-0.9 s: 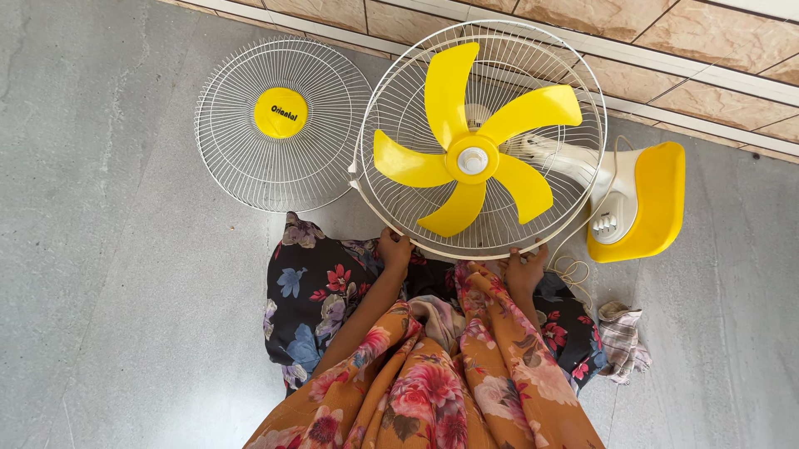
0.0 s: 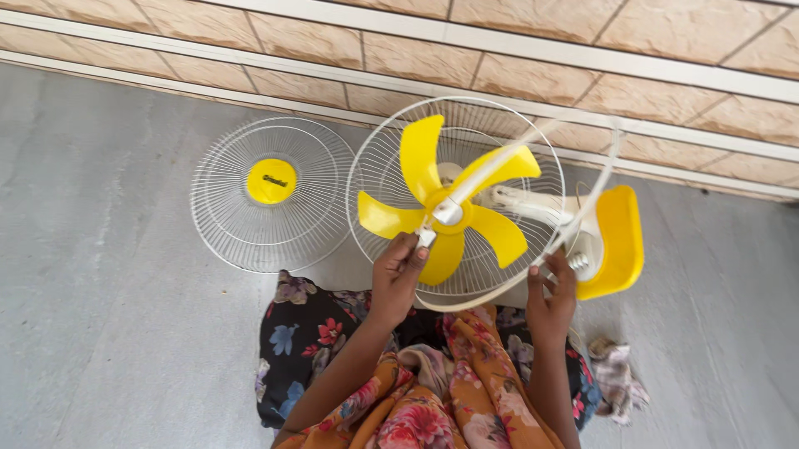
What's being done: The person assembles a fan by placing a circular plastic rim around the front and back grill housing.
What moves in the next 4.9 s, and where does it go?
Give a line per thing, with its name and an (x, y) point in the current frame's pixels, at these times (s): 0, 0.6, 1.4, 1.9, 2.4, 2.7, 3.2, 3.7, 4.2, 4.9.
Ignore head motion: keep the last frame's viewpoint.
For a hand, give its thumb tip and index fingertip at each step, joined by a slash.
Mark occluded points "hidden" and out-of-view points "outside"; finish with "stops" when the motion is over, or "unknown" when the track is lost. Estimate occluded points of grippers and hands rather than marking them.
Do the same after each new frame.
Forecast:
white circular plastic rim: (531, 272) (584, 290) (599, 299) (594, 299) (597, 302) (604, 306) (609, 308) (611, 303) (436, 313) (431, 296)
left hand: (425, 250)/(429, 240) (494, 328)/(499, 304) (502, 340)/(505, 316) (503, 342)/(507, 318) (502, 342)/(510, 318) (502, 342)/(509, 322) (501, 344)/(506, 318) (497, 338)/(503, 316) (370, 224)/(379, 212) (391, 267)/(376, 255)
right hand: (534, 273)/(552, 256) (554, 306)/(552, 288) (557, 316)/(559, 300) (563, 314)/(562, 294) (556, 322)/(555, 304) (562, 322)/(563, 305) (574, 322)/(574, 305) (575, 311)/(572, 292) (451, 315)/(435, 327) (465, 294)/(462, 294)

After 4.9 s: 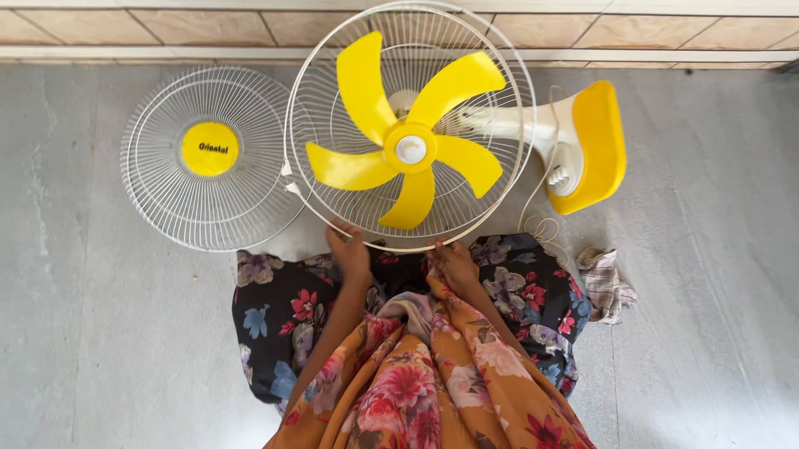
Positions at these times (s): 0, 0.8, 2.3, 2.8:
white circular plastic rim: (406, 249) (415, 246) (438, 260) (439, 271)
left hand: (358, 228)/(339, 218) (382, 244)/(371, 238) (377, 263)/(358, 250) (380, 272)/(365, 258)
right hand: (440, 242)/(437, 241) (440, 239)/(445, 236) (502, 255)/(511, 242) (499, 269)/(508, 257)

